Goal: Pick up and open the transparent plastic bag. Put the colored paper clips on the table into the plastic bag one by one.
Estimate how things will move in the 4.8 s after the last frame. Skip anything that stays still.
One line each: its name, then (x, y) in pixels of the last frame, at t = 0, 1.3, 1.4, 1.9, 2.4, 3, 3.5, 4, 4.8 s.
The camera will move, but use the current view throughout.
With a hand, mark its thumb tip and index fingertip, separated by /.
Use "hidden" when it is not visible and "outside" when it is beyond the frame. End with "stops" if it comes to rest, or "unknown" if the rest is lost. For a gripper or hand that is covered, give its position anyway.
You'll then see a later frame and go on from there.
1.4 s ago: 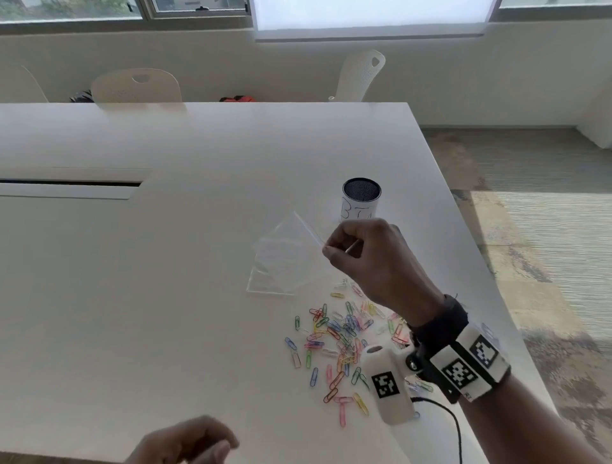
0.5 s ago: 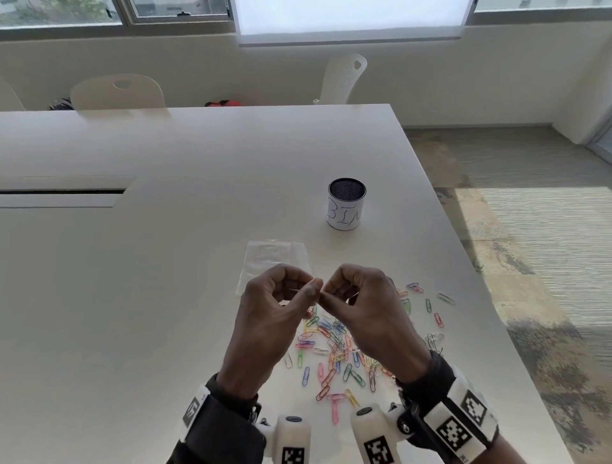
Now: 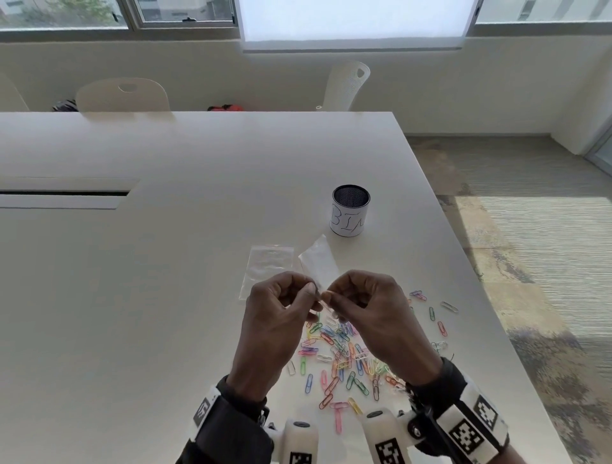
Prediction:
transparent plastic zip bag: (319, 263) (315, 272) (318, 272) (326, 286) (330, 279) (337, 276) (317, 296) (318, 296) (330, 307)
left hand: (310, 287)/(320, 292) (327, 296)/(330, 301) (330, 294)/(330, 296) (313, 286)/(311, 292) (322, 278)/(315, 280) (338, 302)/(320, 265) (326, 335)/(320, 249) (325, 330)/(320, 268) (335, 340)/(330, 279)
right hand: (323, 296)/(328, 301) (328, 287)/(333, 281) (329, 285)/(332, 286) (340, 285)/(346, 290) (329, 291)/(342, 277) (348, 270)/(349, 270) (330, 284)/(334, 282) (339, 270)/(350, 272) (421, 296)/(413, 285)

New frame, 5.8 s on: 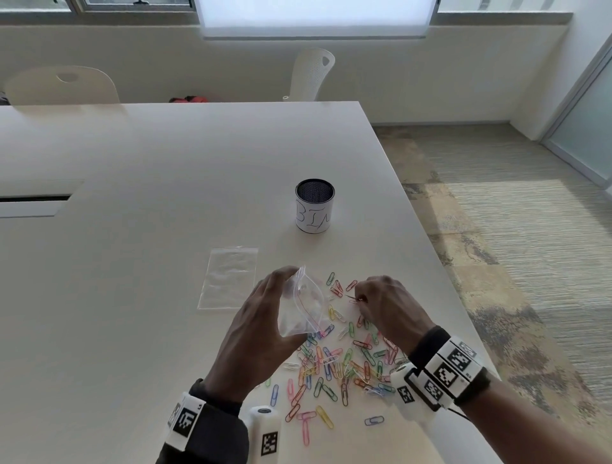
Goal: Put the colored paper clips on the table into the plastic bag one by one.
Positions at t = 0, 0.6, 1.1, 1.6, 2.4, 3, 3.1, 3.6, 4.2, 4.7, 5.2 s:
transparent plastic zip bag: (301, 304) (305, 305) (304, 310) (301, 302) (291, 299) (298, 300) (299, 301) (295, 305) (296, 306) (290, 306) (269, 297)
small bunch of colored paper clips: (358, 298) (339, 291) (316, 302) hidden hidden hidden hidden hidden hidden hidden hidden
small bunch of colored paper clips: hidden hidden hidden hidden (338, 289) (347, 293) (345, 297) (336, 306) (313, 291) hidden hidden
left hand: (313, 340)/(301, 276) (314, 343)/(303, 275) (316, 341)/(308, 277) (306, 332)/(296, 272) (298, 329)/(286, 269) (307, 331)/(295, 270) (307, 331)/(295, 270) (305, 338)/(290, 275) (304, 335)/(293, 274) (295, 334)/(284, 275) (283, 327)/(262, 268)
right hand: (362, 299)/(361, 310) (348, 293)/(344, 289) (319, 292)/(315, 294) (341, 261)/(336, 256) (329, 302)/(327, 296) (343, 313)/(338, 289) (340, 310)/(336, 297) (342, 308)/(345, 308) (311, 291)/(315, 287) (303, 279)/(299, 272) (312, 276)/(311, 270)

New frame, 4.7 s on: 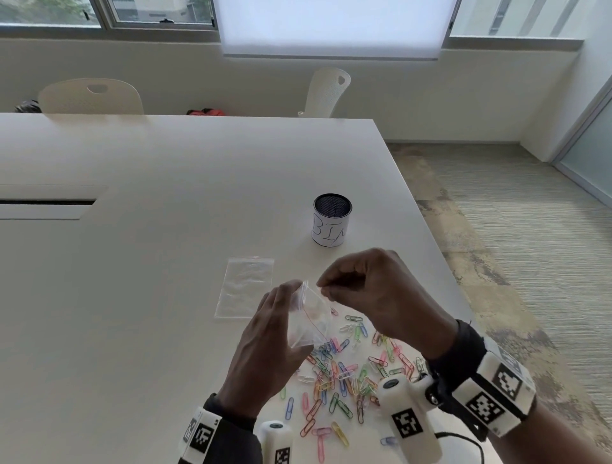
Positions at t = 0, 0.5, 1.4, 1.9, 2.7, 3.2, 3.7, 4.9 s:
transparent plastic zip bag: (309, 319) (289, 308) (290, 308) (288, 311) (292, 314) (294, 310) (298, 308) (300, 310)
small bunch of colored paper clips: hidden hidden (325, 327) (327, 330) (299, 302) hidden hidden hidden
left hand: (313, 347)/(304, 287) (302, 340)/(283, 279) (300, 340)/(283, 282) (304, 343)/(282, 284) (304, 341)/(288, 283) (304, 342)/(289, 282) (305, 341)/(294, 282) (314, 342)/(297, 283)
right hand: (325, 292)/(322, 285) (329, 289)/(327, 283) (323, 340)/(316, 327) (328, 330)/(326, 327) (302, 299)/(298, 294) (377, 281)/(371, 278) (366, 315)/(359, 313) (336, 339)/(332, 343)

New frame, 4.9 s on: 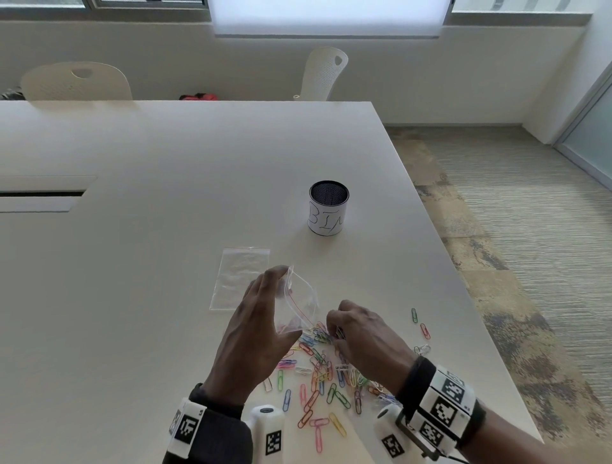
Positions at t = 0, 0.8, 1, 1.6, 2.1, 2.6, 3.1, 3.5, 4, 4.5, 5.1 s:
transparent plastic zip bag: (295, 302) (298, 307) (298, 308) (276, 302) (232, 314) (236, 330) (242, 334) (249, 329) (248, 329) (246, 330) (220, 332)
small bunch of colored paper clips: (339, 337) (320, 293) (304, 295) hidden hidden hidden hidden hidden hidden hidden hidden
small bunch of colored paper clips: hidden hidden hidden hidden hidden (287, 337) (298, 333) (301, 313) (251, 313) hidden hidden
left hand: (310, 333)/(292, 274) (308, 337)/(295, 278) (307, 335)/(296, 276) (296, 331)/(276, 275) (239, 347)/(224, 289) (251, 359)/(228, 302) (259, 363)/(235, 305) (263, 357)/(241, 301) (265, 352)/(249, 296) (261, 353)/(245, 298) (226, 361)/(209, 308)
right hand: (333, 330)/(329, 334) (326, 298)/(327, 292) (307, 293)/(308, 290) (320, 267)/(318, 268) (310, 300)/(301, 297) (274, 360)/(276, 325) (299, 327)/(294, 331) (301, 320)/(298, 313) (255, 319)/(247, 313) (255, 308)/(246, 301) (257, 393)/(247, 358)

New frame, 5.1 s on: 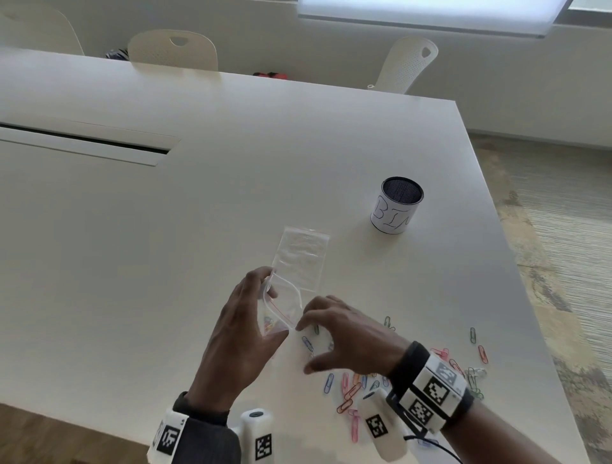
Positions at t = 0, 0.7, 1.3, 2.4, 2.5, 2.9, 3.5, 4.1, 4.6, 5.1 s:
transparent plastic zip bag: (281, 304) (304, 309) (303, 308) (302, 308) (300, 307) (301, 308) (308, 310) stops
small bunch of colored paper clips: hidden hidden hidden hidden hidden hidden (355, 343) (359, 351) (362, 344) (349, 307)
left hand: (282, 332)/(276, 279) (306, 332)/(303, 281) (302, 333)/(301, 280) (302, 331)/(300, 281) (300, 330)/(298, 280) (298, 333)/(297, 281) (307, 336)/(307, 282) (308, 335)/(310, 281) (309, 336)/(309, 283) (315, 333)/(312, 280)
right hand: (306, 369)/(298, 335) (341, 362)/(335, 316) (354, 331)/(352, 326) (334, 276)/(330, 279) (343, 283)/(341, 289) (320, 348)/(318, 356) (354, 328)/(339, 330) (354, 356)/(342, 342) (364, 336)/(363, 338) (355, 298)/(354, 291)

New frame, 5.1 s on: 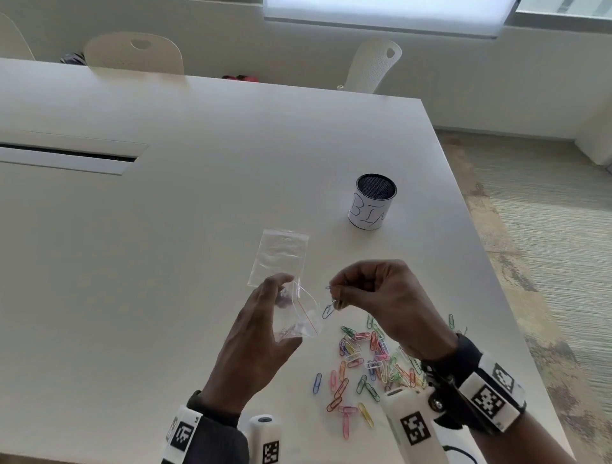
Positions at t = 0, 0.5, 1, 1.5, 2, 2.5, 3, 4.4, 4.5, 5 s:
small bunch of colored paper clips: (332, 305) (301, 308) (303, 311) (304, 310) hidden hidden hidden hidden hidden hidden
small bunch of colored paper clips: hidden hidden hidden hidden (349, 344) (351, 342) (358, 316) hidden hidden hidden
left hand: (300, 334)/(294, 281) (297, 332)/(291, 280) (296, 335)/(292, 283) (300, 333)/(295, 284) (312, 338)/(289, 302) (314, 336)/(295, 302) (311, 336)/(296, 301) (306, 335)/(298, 303) stops
right hand: (337, 295)/(336, 289) (316, 293)/(311, 286) (379, 313)/(374, 303) (364, 359)/(361, 319) (332, 360)/(335, 324) (355, 332)/(352, 342) (350, 307)/(349, 300) (369, 345)/(370, 307) (363, 379)/(364, 314) (338, 346)/(333, 324)

